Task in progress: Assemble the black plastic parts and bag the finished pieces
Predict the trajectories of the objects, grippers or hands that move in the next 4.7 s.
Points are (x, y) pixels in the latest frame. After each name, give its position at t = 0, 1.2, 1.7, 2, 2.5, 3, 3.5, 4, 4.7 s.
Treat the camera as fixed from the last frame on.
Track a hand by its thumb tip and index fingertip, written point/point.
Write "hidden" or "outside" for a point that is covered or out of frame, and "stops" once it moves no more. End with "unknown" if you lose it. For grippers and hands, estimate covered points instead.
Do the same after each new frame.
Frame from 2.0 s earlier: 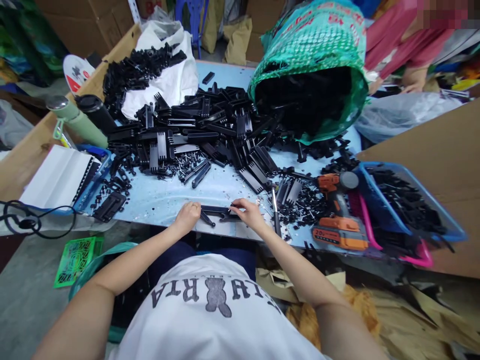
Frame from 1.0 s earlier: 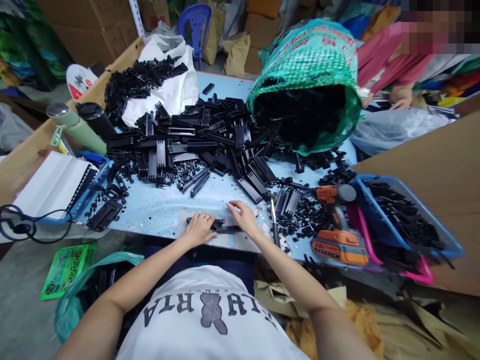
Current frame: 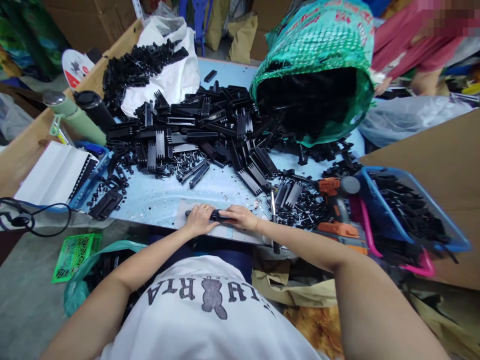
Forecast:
black hinged plastic assembly: (215, 215) (212, 213) (216, 211) (216, 211) (215, 211) (215, 267) (204, 243) (203, 225) (205, 228)
left hand: (219, 224)/(215, 212) (219, 221)/(210, 209) (220, 220)/(216, 205) (219, 218)/(216, 205) (213, 213)/(206, 207) (196, 244)/(197, 248) (193, 227)/(192, 242) (194, 218)/(183, 221) (202, 245)/(202, 213)
right hand: (225, 223)/(219, 215) (222, 220)/(231, 214) (227, 217)/(227, 205) (224, 218)/(218, 207) (226, 220)/(236, 211) (233, 274)/(233, 252) (220, 240)/(224, 240) (214, 238)/(229, 226) (187, 197)/(180, 193)

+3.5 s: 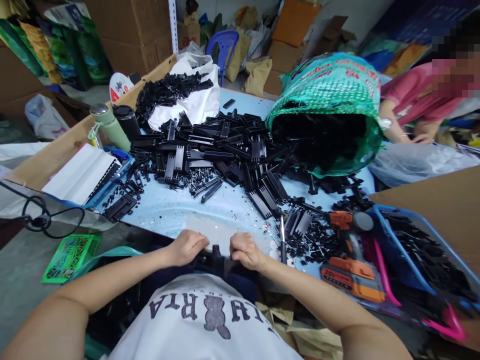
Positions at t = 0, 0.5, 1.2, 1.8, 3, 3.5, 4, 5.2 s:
black hinged plastic assembly: (215, 260) (213, 241) (216, 244) (222, 224) (212, 201) stops
black slotted plastic plate: hidden hidden hidden hidden (228, 206) (237, 222) (228, 230) (229, 224)
small black plastic hinge arm: hidden hidden hidden hidden hidden (204, 222) (216, 218) (237, 218)
left hand: (208, 241)/(204, 257) (207, 233)/(194, 234) (215, 261)/(217, 229) (221, 235)/(222, 217) (155, 166)/(151, 165) (202, 226)/(202, 224) (216, 222)/(218, 211) (227, 224)/(227, 227)
right hand: (235, 258)/(236, 259) (226, 255)/(239, 246) (204, 210)/(196, 205) (222, 182)/(225, 175) (230, 217)/(230, 205) (239, 224)/(236, 218) (226, 219)/(220, 208) (239, 228)/(237, 205)

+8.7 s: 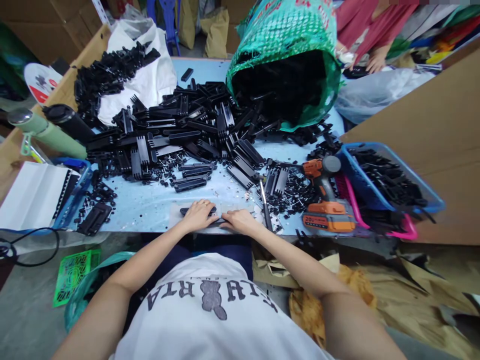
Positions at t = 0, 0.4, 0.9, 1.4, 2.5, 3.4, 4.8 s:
black slotted plastic plate: (199, 211) (200, 213) (200, 212) (200, 212) (202, 213) (204, 214) (189, 217)
long black plastic strip: (220, 222) (217, 215) (217, 216) (219, 219) (219, 219) (234, 214) (226, 226)
left hand: (218, 219)/(215, 209) (216, 223)/(212, 211) (180, 179)/(178, 176) (170, 176)/(168, 176) (182, 212)/(184, 205) (207, 212)/(209, 199) (191, 223)/(189, 228)
right hand: (221, 226)/(226, 221) (217, 222)/(223, 216) (221, 220)/(226, 215) (230, 182)/(227, 181) (216, 211)/(216, 214) (208, 227)/(207, 219) (186, 220)/(181, 212)

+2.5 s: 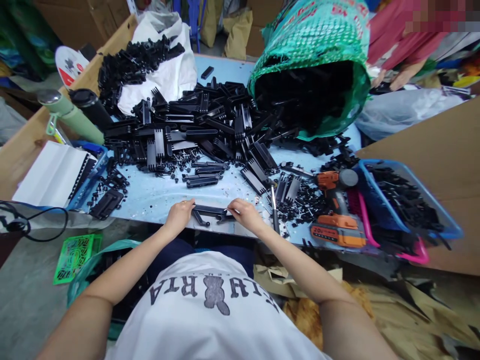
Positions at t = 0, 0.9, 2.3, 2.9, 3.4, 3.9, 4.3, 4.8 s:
black slotted plastic plate: (211, 211) (212, 212) (198, 213) (223, 216) (224, 265) (209, 210) (210, 210) (232, 275)
long black plastic strip: (229, 219) (248, 215) (240, 226) (232, 222) (231, 278) (248, 209) (247, 204) (244, 287)
left hand: (192, 207)/(195, 200) (218, 210)/(221, 198) (200, 219)/(197, 223) (217, 212)/(212, 212) (205, 233)/(206, 245) (204, 199)/(192, 206) (204, 200)/(195, 208) (199, 255)/(215, 250)
right hand: (227, 210)/(226, 213) (217, 225)/(216, 217) (196, 216)/(191, 207) (232, 224)/(242, 223) (238, 238)/(234, 252) (206, 220)/(211, 203) (209, 220)/(215, 206) (218, 250)/(214, 242)

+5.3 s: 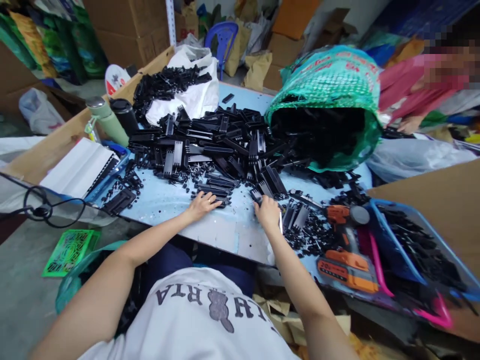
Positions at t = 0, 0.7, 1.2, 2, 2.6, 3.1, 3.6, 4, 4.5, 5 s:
black slotted plastic plate: (257, 198) (227, 216) (227, 223) (233, 225) (229, 224) (223, 222) (226, 223) (226, 220) (224, 226) (223, 228)
small black plastic hinge arm: hidden (132, 179) (220, 209) (216, 217) (210, 237) (212, 237) (213, 236) (214, 235) (209, 238) (211, 243)
long black plastic strip: hidden hidden hidden hidden (300, 180) (235, 239) (238, 234) (246, 226) (245, 216) (237, 217)
left hand: (217, 209)/(223, 204) (147, 178)/(148, 177) (217, 213)/(221, 205) (216, 220)/(217, 206) (220, 224)/(225, 221) (230, 229)/(232, 223) (233, 244)/(230, 220) (236, 217)/(238, 212) (232, 225)/(234, 223) (230, 225)/(233, 224)
right hand: (255, 201)/(261, 197) (226, 218)/(230, 210) (228, 213)/(224, 205) (245, 207)/(244, 195) (295, 186)/(295, 182) (238, 244)/(243, 238) (237, 238)/(242, 237) (248, 227)/(248, 231) (240, 224)/(243, 222) (236, 225)/(235, 223)

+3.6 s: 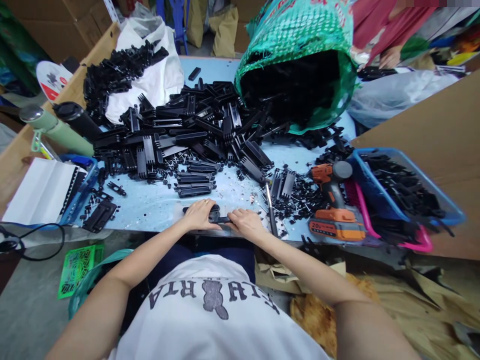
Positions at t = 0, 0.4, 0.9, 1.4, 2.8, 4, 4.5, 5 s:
black slotted plastic plate: (209, 212) (208, 209) (207, 216) (208, 217) (208, 215) (198, 209) stops
small black plastic hinge arm: (202, 226) (202, 225) (198, 229) (202, 233) hidden (188, 218) stops
long black plastic strip: (225, 219) (230, 209) (227, 199) (220, 203) (222, 219) (226, 215) stops
left hand: (221, 230)/(216, 206) (218, 203)/(222, 196) (216, 211)/(218, 209) (215, 212)/(219, 210) (220, 228)/(214, 210) (166, 188)/(169, 187) (174, 202)/(177, 200) (183, 205)/(188, 199)
right hand: (225, 223)/(231, 220) (232, 210)/(234, 214) (224, 209)/(227, 206) (221, 211)/(220, 209) (222, 224)/(228, 219) (226, 179)/(225, 176) (233, 171)/(230, 171) (230, 180)/(229, 178)

